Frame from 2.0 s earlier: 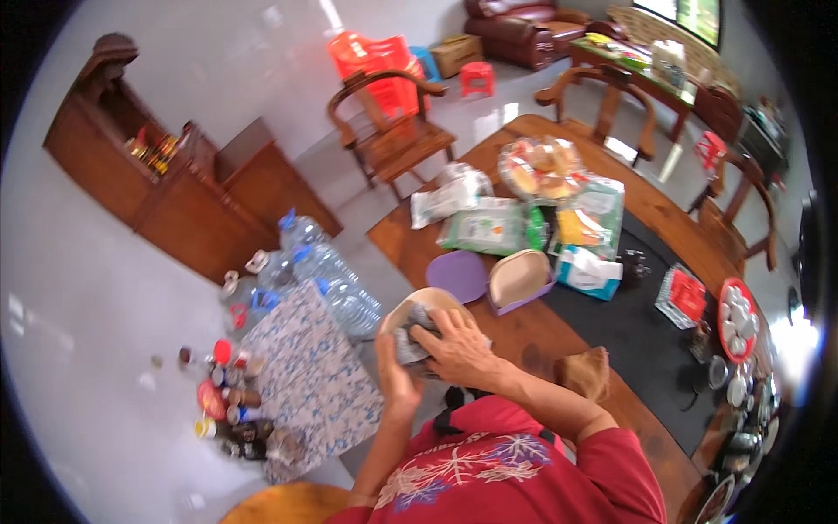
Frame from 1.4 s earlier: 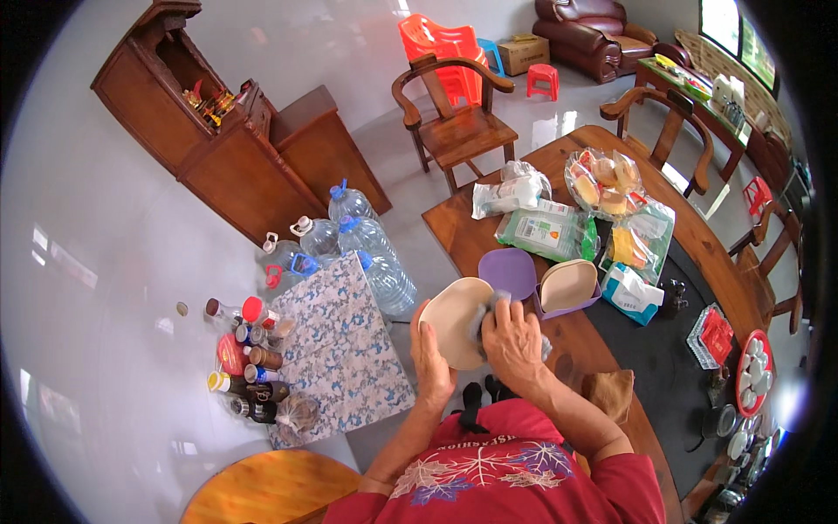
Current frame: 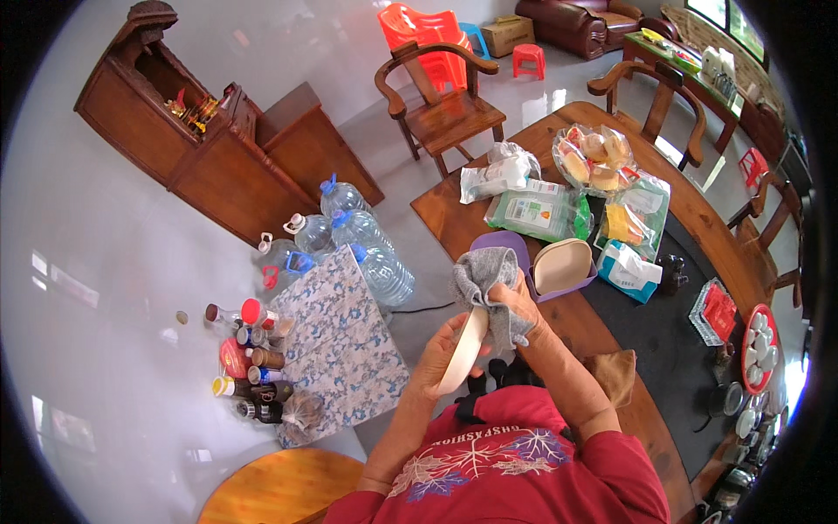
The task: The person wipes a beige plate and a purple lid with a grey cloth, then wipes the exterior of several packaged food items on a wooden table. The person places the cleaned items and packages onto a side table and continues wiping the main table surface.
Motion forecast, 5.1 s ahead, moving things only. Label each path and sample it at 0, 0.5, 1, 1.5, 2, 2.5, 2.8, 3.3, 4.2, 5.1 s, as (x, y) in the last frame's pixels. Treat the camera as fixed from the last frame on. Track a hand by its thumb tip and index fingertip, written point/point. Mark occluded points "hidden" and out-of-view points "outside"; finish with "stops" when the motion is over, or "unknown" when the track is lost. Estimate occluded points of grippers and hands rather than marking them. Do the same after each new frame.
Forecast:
beige square plate: (465, 350) (449, 324) (451, 293) (454, 290) (449, 324) (459, 303) (426, 320) (412, 322) (413, 313) (423, 307)
grey cloth: (488, 288) (498, 270) (434, 331) (424, 345) (480, 279) (414, 346) (465, 283) (435, 296) (453, 308) (431, 334)
left hand: (457, 337)/(466, 314) (457, 343)/(452, 324) (454, 354)/(445, 326) (451, 352)/(440, 328) (458, 357)/(451, 326) (428, 350)/(428, 322) (436, 348)/(425, 314) (429, 350)/(416, 311) (403, 337)/(408, 304) (398, 326)/(416, 306)
right hand: (483, 288)/(465, 268) (495, 264)/(486, 261) (446, 339)/(438, 308) (440, 352)/(423, 325) (475, 279)/(469, 257) (433, 356)/(420, 327) (463, 287)/(462, 263) (443, 303)/(439, 276) (456, 324)/(455, 286) (448, 343)/(429, 316)

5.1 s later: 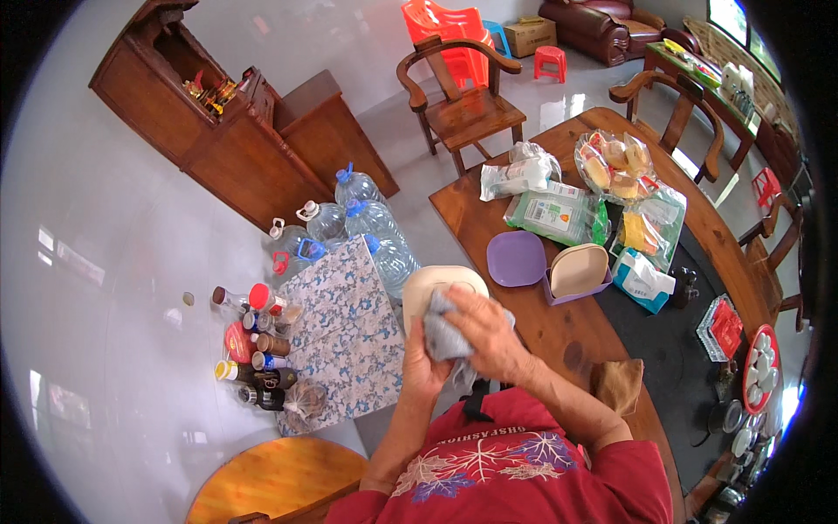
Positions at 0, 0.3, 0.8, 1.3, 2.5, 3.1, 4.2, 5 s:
beige square plate: (440, 301) (448, 322) (465, 325) (454, 305) (446, 287) (443, 305) stops
grey cloth: (448, 330) (450, 282) (439, 307) (441, 353) (419, 326) (505, 301) (463, 290) (460, 325)
left hand: (414, 319)/(432, 301) (421, 321)/(441, 300) (422, 325)/(447, 308) (428, 334)/(433, 315) (406, 324)/(427, 305) (394, 318)/(423, 293) (440, 336)/(425, 297) (431, 330)/(418, 298)
right hand: (464, 340)/(448, 312) (464, 301)/(450, 264) (453, 313)/(439, 282) (456, 358)/(433, 336) (438, 335)/(420, 312) (488, 312)/(495, 275) (473, 316)/(468, 275) (472, 336)/(469, 319)

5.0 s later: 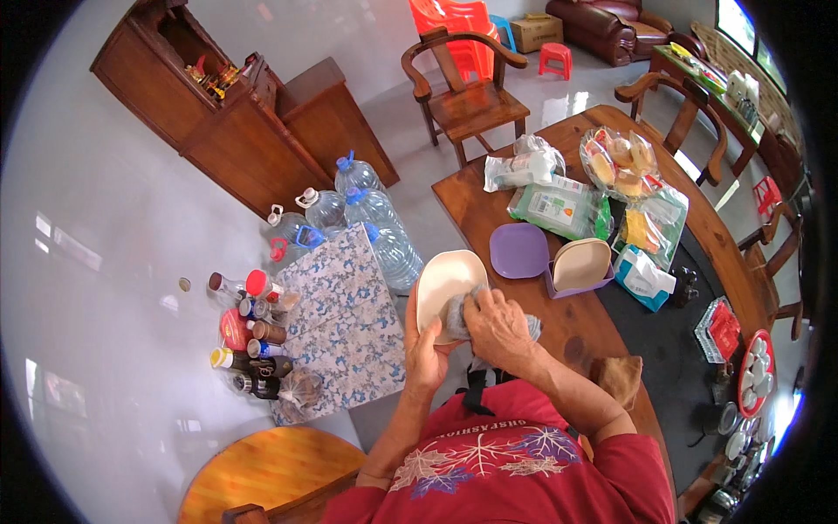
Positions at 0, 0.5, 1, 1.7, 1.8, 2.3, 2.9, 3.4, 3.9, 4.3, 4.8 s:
beige square plate: (449, 293) (446, 289) (469, 315) (457, 304) (456, 306) (451, 290) (450, 284) (451, 296) (440, 296) (444, 293) (457, 290)
grey cloth: (462, 316) (449, 301) (454, 280) (485, 308) (481, 323) (439, 325) (436, 310) (454, 345) (449, 338) (453, 311) (433, 310)
left hand: (434, 320)/(420, 287) (425, 308)/(419, 285) (435, 308)/(433, 284) (422, 303)/(425, 281) (420, 305)/(422, 283) (413, 303)/(415, 284) (418, 299)/(420, 280) (418, 303)/(413, 282) (409, 303)/(407, 283) (412, 303)/(406, 280) (417, 303)/(420, 281)
right hand: (475, 327)/(472, 309) (465, 315)/(460, 283) (465, 306)/(466, 263) (491, 319)/(492, 307) (497, 333)/(491, 322) (460, 334)/(437, 320) (450, 321)/(436, 299) (481, 341)/(456, 325) (476, 345)/(450, 334) (473, 334)/(451, 314) (452, 325)/(431, 301)

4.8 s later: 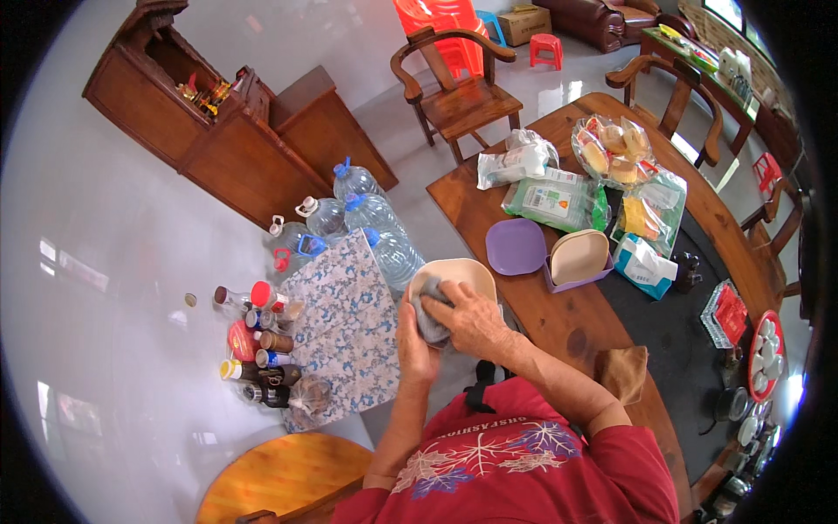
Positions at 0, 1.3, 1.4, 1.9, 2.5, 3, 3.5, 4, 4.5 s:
beige square plate: (453, 291) (592, 244) (591, 244) (581, 243) (574, 247) stops
grey cloth: (431, 312) (563, 319) (563, 319) (564, 321) (566, 324) (567, 322) (564, 312) (504, 290) (488, 267)
purple square plate (lid): (516, 246) (516, 246) (516, 246) (516, 246) (497, 268) (484, 285) (480, 293) (483, 340) (472, 318)
left hand: (414, 306)/(417, 283) (568, 259)/(586, 237) (568, 259)/(586, 238) (564, 257)/(567, 229) (476, 258)/(468, 259) (473, 278)/(478, 277) (473, 293)/(488, 292) (483, 311)/(507, 306) (494, 337)/(483, 299)
right hand: (451, 325)/(428, 303) (559, 340)/(570, 309) (558, 341)/(570, 309) (561, 342)/(571, 311) (561, 348)/(572, 313) (569, 339)/(576, 309) (558, 322)/(573, 293) (505, 302)/(495, 263) (483, 277)/(480, 247)

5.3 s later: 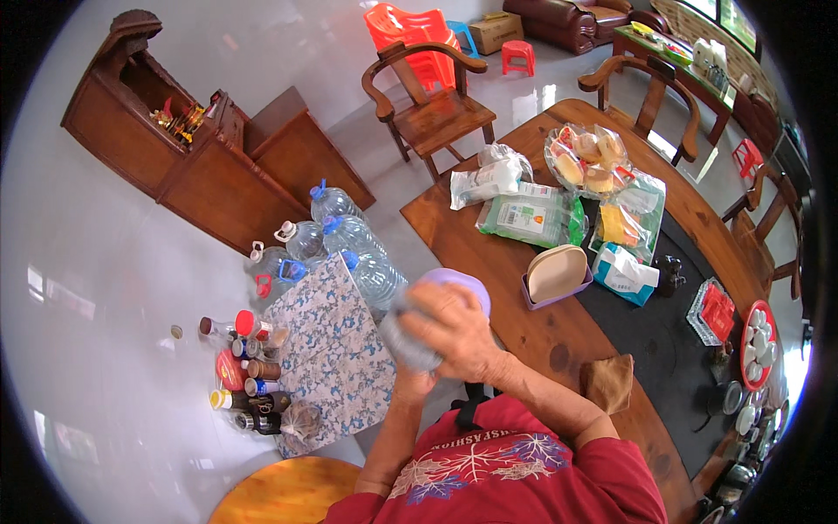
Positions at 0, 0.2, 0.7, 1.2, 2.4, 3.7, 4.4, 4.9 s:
grey cloth: (409, 335) (453, 272) (455, 283) (424, 318) (458, 285) (484, 279) (443, 359) (435, 335)
purple square plate (lid): (458, 296) (433, 316) (437, 307) (459, 286) (415, 297) (440, 312) (446, 308) (449, 302)
left hand: (434, 345)/(421, 315) (440, 341)/(426, 304) (407, 312)/(434, 290) (408, 320)/(430, 298) (418, 313)/(414, 290) (392, 315)/(426, 293) (417, 325)/(423, 316) (404, 316)/(416, 292)
right hand: (429, 343)/(411, 315) (457, 281)/(453, 249) (457, 300)/(452, 262) (433, 322)/(418, 291) (456, 301)/(461, 262) (469, 277)/(466, 262) (449, 370)/(430, 340) (447, 347)/(424, 324)

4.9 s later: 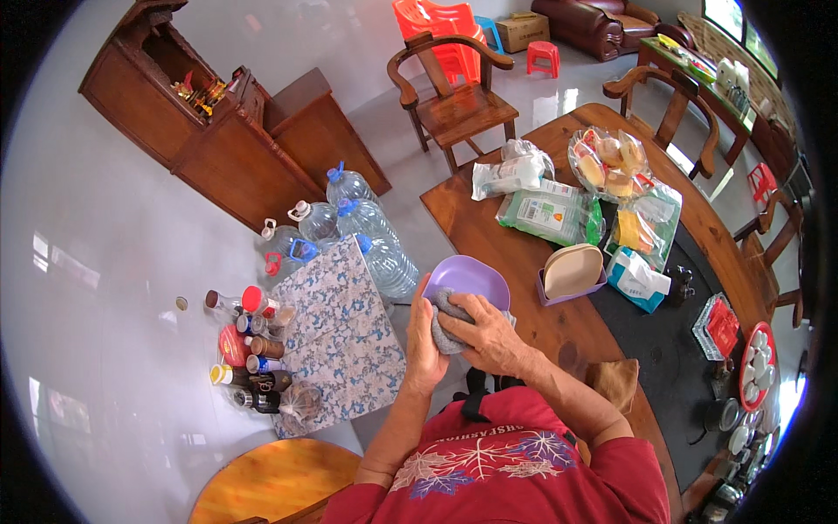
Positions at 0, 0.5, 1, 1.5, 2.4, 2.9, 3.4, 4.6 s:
grey cloth: (450, 322) (449, 317) (455, 283) (473, 282) (477, 327) (439, 334) (480, 309) (468, 332)
purple square plate (lid): (466, 290) (463, 289) (448, 297) (455, 292) (448, 305) (456, 300) (464, 304) (455, 289)
right hand: (460, 335)/(441, 310) (466, 343)/(453, 305) (471, 304)/(463, 275) (483, 301)/(480, 273) (488, 336)/(473, 324) (457, 352)/(440, 324) (490, 315)/(493, 300) (478, 323)/(465, 303)

